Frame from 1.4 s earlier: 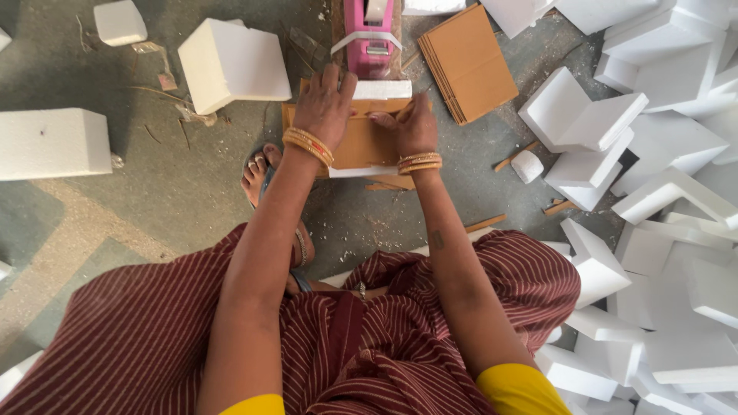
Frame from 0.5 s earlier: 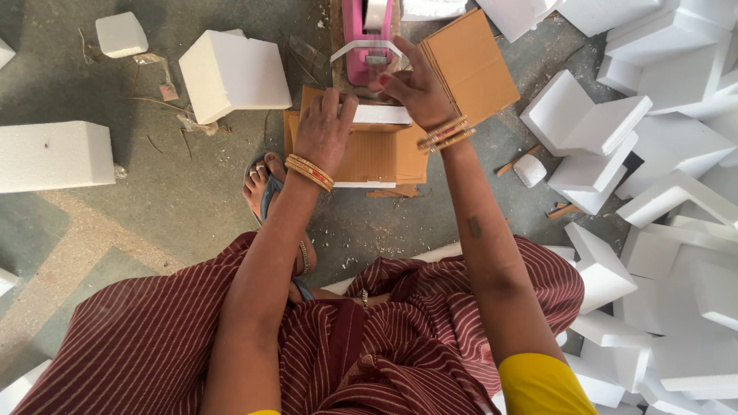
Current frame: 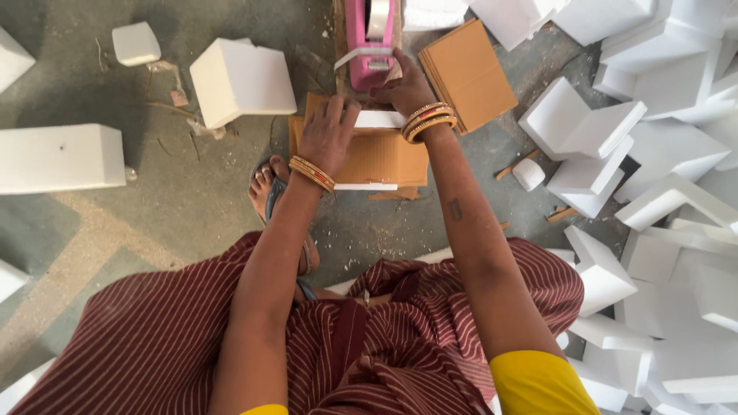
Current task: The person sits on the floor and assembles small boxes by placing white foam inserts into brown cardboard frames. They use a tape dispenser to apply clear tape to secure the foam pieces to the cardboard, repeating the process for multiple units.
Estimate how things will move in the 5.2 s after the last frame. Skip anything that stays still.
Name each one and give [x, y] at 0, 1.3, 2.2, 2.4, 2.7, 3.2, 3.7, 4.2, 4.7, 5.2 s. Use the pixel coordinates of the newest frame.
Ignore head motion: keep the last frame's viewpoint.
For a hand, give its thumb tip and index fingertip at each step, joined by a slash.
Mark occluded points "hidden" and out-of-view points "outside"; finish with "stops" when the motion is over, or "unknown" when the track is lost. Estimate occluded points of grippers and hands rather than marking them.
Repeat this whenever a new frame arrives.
white foam corner piece lined with brown cardboard: [367, 142] [354, 116] [375, 139] [374, 134] [375, 134] [384, 130] [379, 129] [380, 125] stops
left hand: [351, 132]/[354, 106] [330, 132]/[295, 118] [366, 132]/[359, 90] [368, 130]/[358, 98] [367, 132]/[359, 103] [368, 131]/[359, 95] [367, 131]/[363, 83] [368, 126]/[362, 96] [369, 124]/[361, 97] [358, 125]/[363, 95]
right hand: [373, 92]/[392, 51] [400, 170]/[410, 146] [397, 130]/[386, 100] [399, 125]/[392, 99] [392, 40]/[390, 48] [438, 90]/[415, 76] [407, 102]/[400, 78] [376, 21]/[373, 34] [380, 148]/[380, 144] [378, 128]/[405, 125]

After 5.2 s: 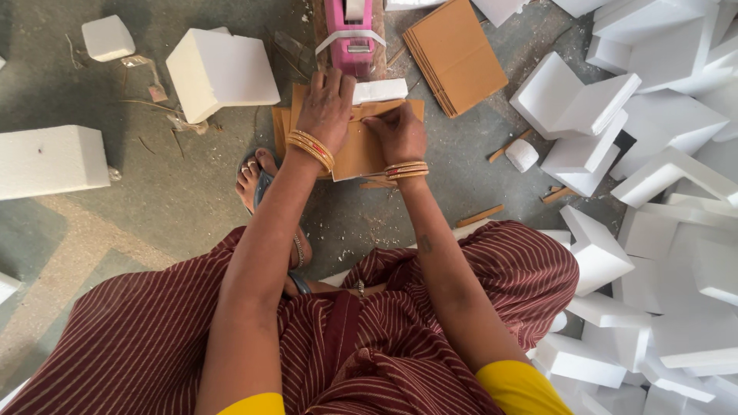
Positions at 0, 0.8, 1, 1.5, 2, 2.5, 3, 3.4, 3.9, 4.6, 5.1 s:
white foam corner piece lined with brown cardboard: [364, 118] [367, 140] [364, 137] [366, 137] [366, 144] [367, 143] [368, 128] [358, 133] [365, 123] [366, 113] [365, 117]
left hand: [346, 119]/[349, 89] [344, 135]/[352, 110] [343, 134]/[351, 110] [342, 137]/[353, 112] [343, 139]/[352, 116] [342, 139]/[352, 115] [340, 138]/[321, 117] [363, 159]/[345, 92] [348, 129]/[351, 93] [351, 104]/[346, 75] [350, 114]/[348, 81]
right hand: [368, 121]/[396, 118] [391, 85]/[398, 53] [361, 77]/[374, 38] [360, 95]/[370, 54] [361, 113]/[368, 76] [378, 106]/[387, 75] [390, 150]/[399, 139] [377, 153]/[389, 123] [376, 142]/[384, 109] [382, 130]/[379, 129] [368, 122]/[393, 130]

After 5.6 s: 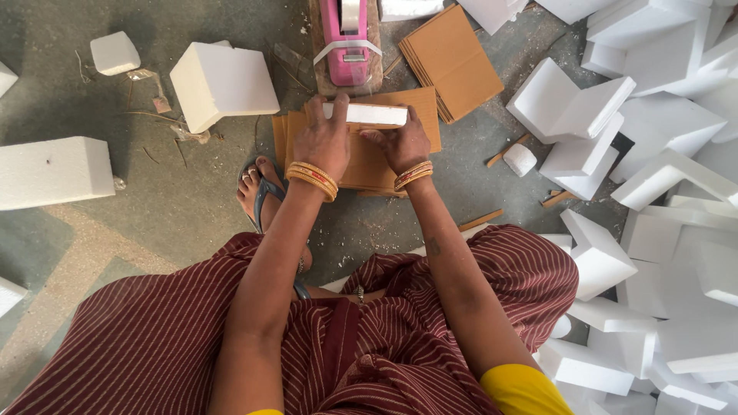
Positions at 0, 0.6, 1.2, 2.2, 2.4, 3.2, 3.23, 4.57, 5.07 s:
white foam corner piece lined with brown cardboard: [363, 129] [365, 139] [364, 138] [370, 145] [365, 143] [352, 134] [351, 135] [343, 136] [347, 126]
left hand: [345, 127]/[342, 97] [348, 139]/[344, 107] [348, 140]/[346, 112] [353, 149]/[354, 125] [342, 145]/[334, 117] [322, 136]/[306, 116] [322, 135]/[304, 113] [348, 124]/[315, 108] [346, 125]/[331, 103]
right hand: [363, 138]/[389, 121] [361, 82]/[371, 48] [358, 95]/[373, 50] [376, 120]/[385, 82] [413, 111]/[418, 90] [387, 154]/[380, 142] [387, 154]/[379, 142] [379, 162]/[390, 117] [383, 156]/[396, 109]

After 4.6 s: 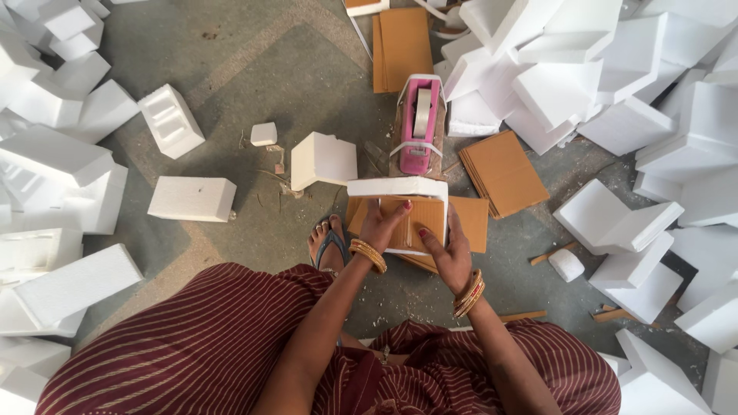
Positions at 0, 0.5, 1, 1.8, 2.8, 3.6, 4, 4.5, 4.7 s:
white foam corner piece lined with brown cardboard: [401, 212] [406, 206] [448, 229] hidden hidden hidden hidden hidden hidden
white L-shaped foam piece: [652, 375] [652, 375] [652, 375] [652, 375] [635, 366] [604, 238] [455, 194] [444, 204] [442, 209]
left hand: [407, 205]/[386, 194] [406, 207]/[398, 193] [387, 239]/[378, 220] [389, 235]/[381, 213] [395, 232]/[380, 209] [395, 233]/[382, 221] [388, 231]/[378, 220] [408, 227]/[394, 215] [403, 228]/[392, 211]
right hand: [424, 230]/[438, 199] [428, 228]/[444, 195] [480, 256]/[495, 225] outside [602, 363]/[641, 355] [644, 284]/[647, 276] [464, 233]/[480, 227] [446, 251]/[451, 244] [475, 236]/[489, 222]

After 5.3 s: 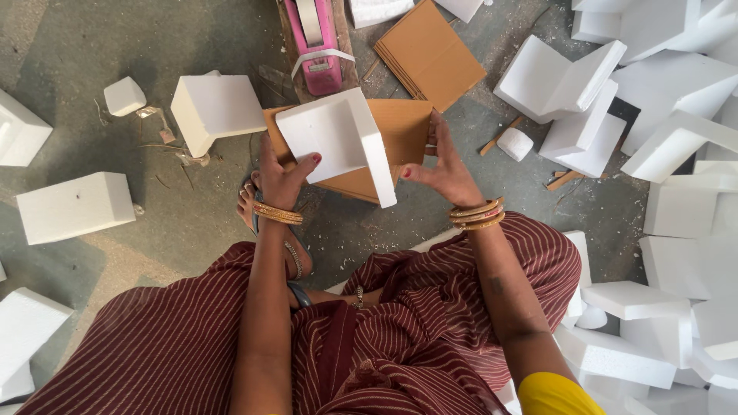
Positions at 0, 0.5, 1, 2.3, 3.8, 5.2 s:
white L-shaped foam piece: [343, 138] [339, 145] [339, 140] [332, 157] [319, 175] [321, 163]
long brown cardboard sheet: [367, 136] [347, 123] [342, 131] hidden hidden hidden
short creased brown cardboard sheet: [432, 55] [432, 55] [432, 55] [432, 55] [343, 146] [346, 170]
left hand: [317, 156]/[276, 129] [320, 160]/[288, 139] [323, 165]/[299, 148] [313, 150]/[289, 131] [331, 126]/[321, 113] [336, 153]/[330, 126]
right hand: [404, 174]/[428, 108] [364, 208]/[406, 126] [377, 179]/[397, 159] [361, 181]/[368, 183] [341, 203]/[366, 139] [355, 194]/[353, 161]

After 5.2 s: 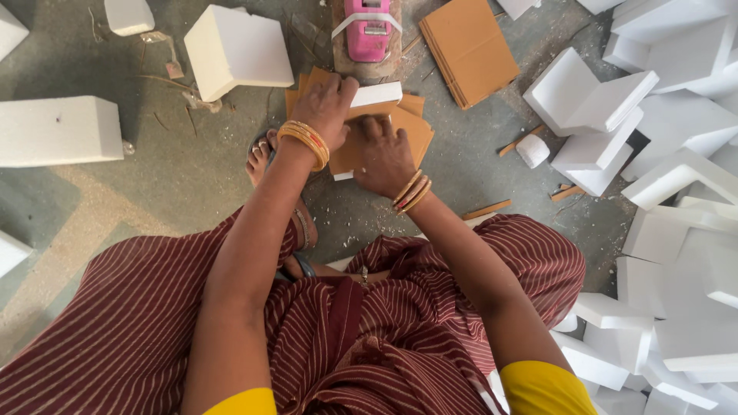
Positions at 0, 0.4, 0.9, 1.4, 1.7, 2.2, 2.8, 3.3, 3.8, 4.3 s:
white L-shaped foam piece: [362, 115] [368, 111] [358, 116] [359, 116] [368, 111] [372, 109] [379, 105] [378, 108] [377, 108] [376, 120]
short creased brown cardboard sheet: [360, 136] [367, 130] [359, 135] [359, 137] [366, 130] [368, 126] [371, 123] [371, 128] [374, 129] [373, 139]
left hand: [350, 116]/[350, 84] [342, 110]/[349, 82] [354, 122]/[310, 77] [350, 118]/[324, 93] [354, 107]/[341, 66] [357, 108]/[344, 83] [363, 102]/[350, 72] [358, 107]/[349, 78] [369, 114]/[358, 72] [369, 121]/[356, 88]
right hand: [361, 164]/[364, 128] [388, 125]/[412, 86] [367, 120]/[372, 98] [365, 121]/[375, 97] [374, 118]/[385, 100] [399, 11]/[394, 22] [381, 127]/[381, 127] [373, 109]/[410, 90] [371, 115]/[398, 91] [405, 114]/[399, 83]

